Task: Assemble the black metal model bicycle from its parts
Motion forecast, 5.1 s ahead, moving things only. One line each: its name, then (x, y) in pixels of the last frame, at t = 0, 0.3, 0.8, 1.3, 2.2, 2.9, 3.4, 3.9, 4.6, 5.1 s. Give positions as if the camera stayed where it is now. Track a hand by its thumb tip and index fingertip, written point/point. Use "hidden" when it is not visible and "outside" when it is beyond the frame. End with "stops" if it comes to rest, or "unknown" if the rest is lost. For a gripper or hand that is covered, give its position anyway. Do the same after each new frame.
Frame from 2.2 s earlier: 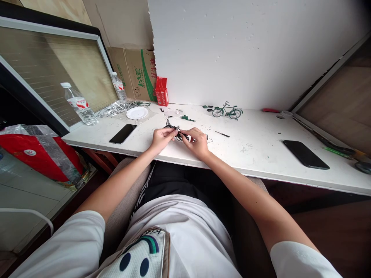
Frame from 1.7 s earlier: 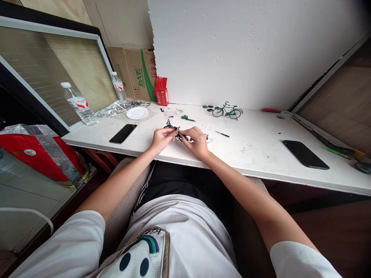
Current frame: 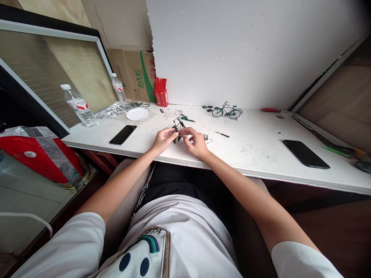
small black screwdriver: (223, 134) (223, 134) (223, 134) (223, 134) (223, 134) (223, 134) (223, 134) (222, 130) (200, 124) (189, 136)
right hand: (183, 136)/(179, 132) (185, 138)/(179, 133) (186, 138)/(179, 134) (185, 138)/(179, 135) (187, 137)/(181, 134) (226, 133)/(231, 132) (222, 137)/(226, 136) (225, 133)/(225, 134) (200, 133)/(199, 133) (187, 141)/(186, 143)

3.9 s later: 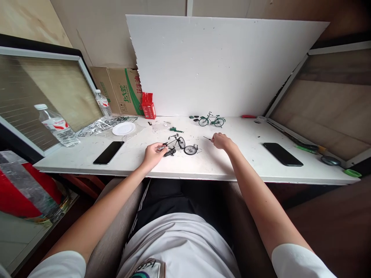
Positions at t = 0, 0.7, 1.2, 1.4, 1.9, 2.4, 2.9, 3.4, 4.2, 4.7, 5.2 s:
small black screwdriver: (209, 140) (188, 140) (179, 151) (179, 152) stops
left hand: (169, 148)/(166, 147) (169, 148)/(168, 147) (170, 148)/(168, 149) (170, 149)/(168, 149) (168, 150)/(167, 150) (168, 150)/(168, 151) (168, 150)/(167, 152) (169, 151)/(169, 150) (171, 153)/(171, 150) stops
right hand: (212, 141)/(213, 142) (189, 144)/(188, 143) (178, 153)/(176, 154) (177, 154)/(175, 155) (177, 155)/(175, 156) (177, 155)/(175, 156) (177, 155)/(175, 156) (178, 154)/(176, 155) (178, 152)/(175, 155) (181, 149)/(183, 160) (179, 154)/(181, 155)

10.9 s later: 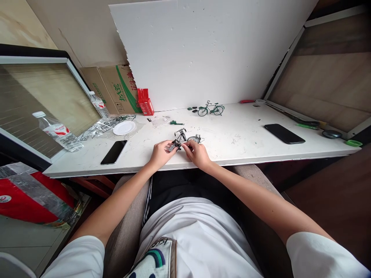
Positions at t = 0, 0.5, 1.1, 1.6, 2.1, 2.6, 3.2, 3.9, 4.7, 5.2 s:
left hand: (178, 148)/(176, 143) (178, 149)/(176, 144) (178, 149)/(176, 145) (177, 148)/(176, 144) (177, 149)/(177, 145) (178, 149)/(177, 144) (172, 140)/(172, 142) (167, 141)/(167, 140) (174, 144)/(170, 138) (174, 144)/(171, 139)
right hand: (182, 145)/(183, 148) (182, 145)/(184, 150) (182, 145)/(183, 144) (183, 145)/(184, 147) (183, 144)/(187, 148) (183, 144)/(186, 148) (182, 145)/(183, 146) (182, 143)/(185, 150) (179, 149)/(183, 155) (181, 146)/(182, 151)

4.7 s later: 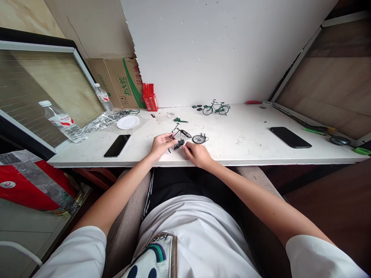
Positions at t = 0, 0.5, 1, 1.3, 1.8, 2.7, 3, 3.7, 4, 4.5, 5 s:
small black screwdriver: (184, 146) (187, 143) (216, 134) hidden hidden hidden hidden hidden hidden hidden hidden
right hand: (183, 147)/(187, 153) (185, 143)/(186, 148) (216, 133)/(217, 134) (204, 135)/(203, 135) (200, 139)/(199, 140) (199, 140)/(200, 140) (200, 140)/(201, 141) (206, 132)/(208, 133) (213, 132)/(214, 132) (212, 134)/(211, 135) (200, 141)/(201, 130)

